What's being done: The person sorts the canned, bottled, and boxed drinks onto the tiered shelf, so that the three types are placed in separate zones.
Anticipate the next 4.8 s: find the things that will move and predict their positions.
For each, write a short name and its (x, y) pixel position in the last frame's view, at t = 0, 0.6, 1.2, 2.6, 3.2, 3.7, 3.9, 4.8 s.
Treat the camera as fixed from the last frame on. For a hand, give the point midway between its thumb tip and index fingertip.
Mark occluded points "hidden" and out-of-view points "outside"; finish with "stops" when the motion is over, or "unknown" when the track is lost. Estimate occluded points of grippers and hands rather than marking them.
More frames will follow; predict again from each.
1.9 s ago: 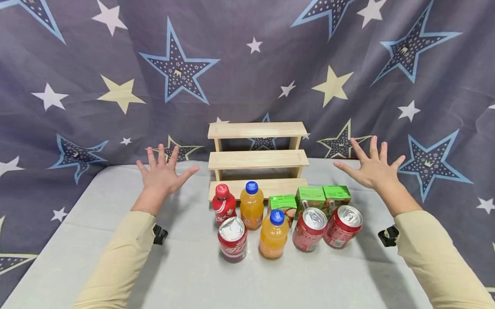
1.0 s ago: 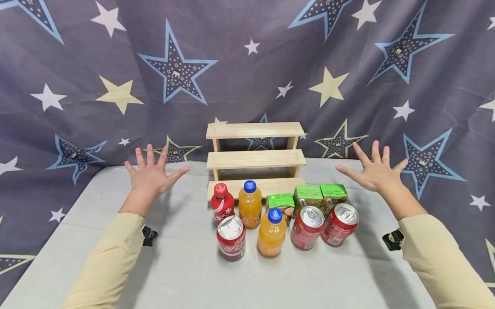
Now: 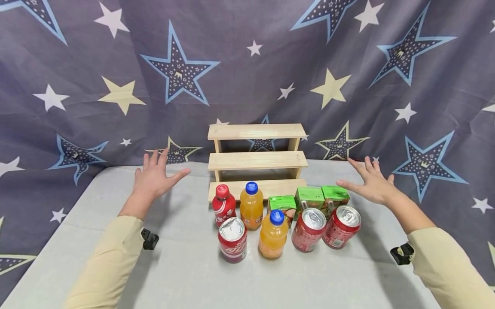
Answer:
green mixed-fruit juice box: (334, 198) (334, 198) (334, 198) (339, 188) (339, 164) (323, 143) (313, 138) (263, 122)
left hand: (173, 158) (192, 160) (206, 159) (211, 158) unknown
right hand: (338, 169) (331, 186) (328, 194) (339, 181) (343, 154) (326, 132) (315, 126) (264, 108)

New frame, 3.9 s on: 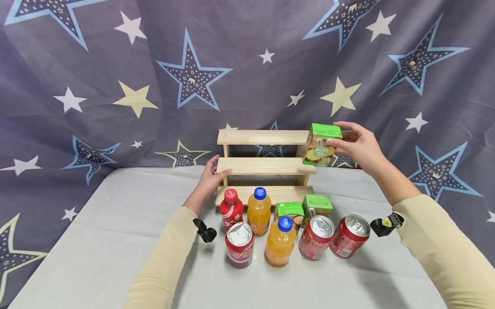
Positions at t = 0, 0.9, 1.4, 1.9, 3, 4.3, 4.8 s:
green mixed-fruit juice box: (323, 144) (273, 128) (255, 126) (245, 125) (239, 124) stops
right hand: (325, 132) (274, 114) (255, 112) (245, 111) (240, 109) (246, 109) (254, 113)

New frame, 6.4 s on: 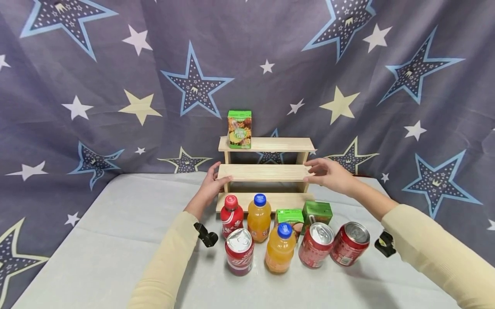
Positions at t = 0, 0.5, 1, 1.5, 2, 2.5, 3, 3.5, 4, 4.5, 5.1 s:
green drink box with yellow flowers: (317, 213) (317, 213) (317, 213) (317, 213) (318, 213) (317, 213) (319, 210) (326, 204) (333, 195) (326, 181) (316, 169)
right hand: (299, 172) (315, 193) (318, 206) (316, 208) (312, 210) (311, 210) (314, 206) (323, 195) (331, 185) (325, 171) (315, 159)

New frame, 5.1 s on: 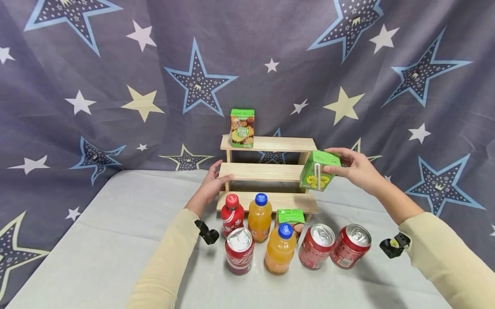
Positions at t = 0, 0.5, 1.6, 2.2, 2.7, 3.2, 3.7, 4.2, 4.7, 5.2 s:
green drink box with yellow flowers: (319, 170) (309, 158) (286, 147) (280, 138) (274, 134) (271, 130) (268, 130) stops
right hand: (318, 160) (308, 147) (284, 134) (277, 126) (270, 122) (268, 119) (266, 117) (269, 116) stops

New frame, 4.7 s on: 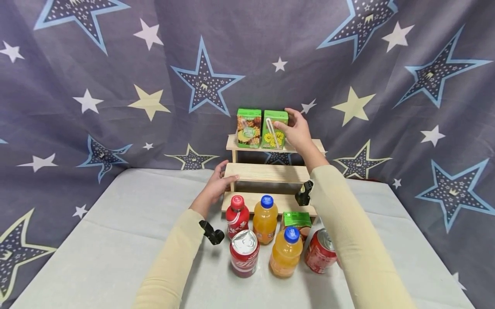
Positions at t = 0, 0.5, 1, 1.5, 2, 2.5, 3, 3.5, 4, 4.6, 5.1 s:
right hand: (275, 115) (277, 117) (284, 127) (291, 148) (297, 166) (301, 184) (302, 196) (301, 206) (297, 215) (291, 221) (294, 218)

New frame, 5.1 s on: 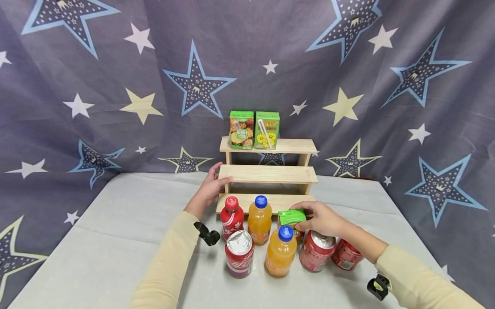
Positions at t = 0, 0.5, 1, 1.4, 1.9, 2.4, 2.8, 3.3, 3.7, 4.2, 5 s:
green juice box with red apples: (292, 221) (301, 215) (319, 204) (330, 196) (338, 184) (336, 171) (330, 159) (324, 148) (315, 143) (304, 137) (295, 133)
right hand: (287, 218) (299, 205) (316, 192) (330, 183) (339, 170) (339, 156) (333, 145) (327, 134) (317, 128) (307, 123) (298, 118)

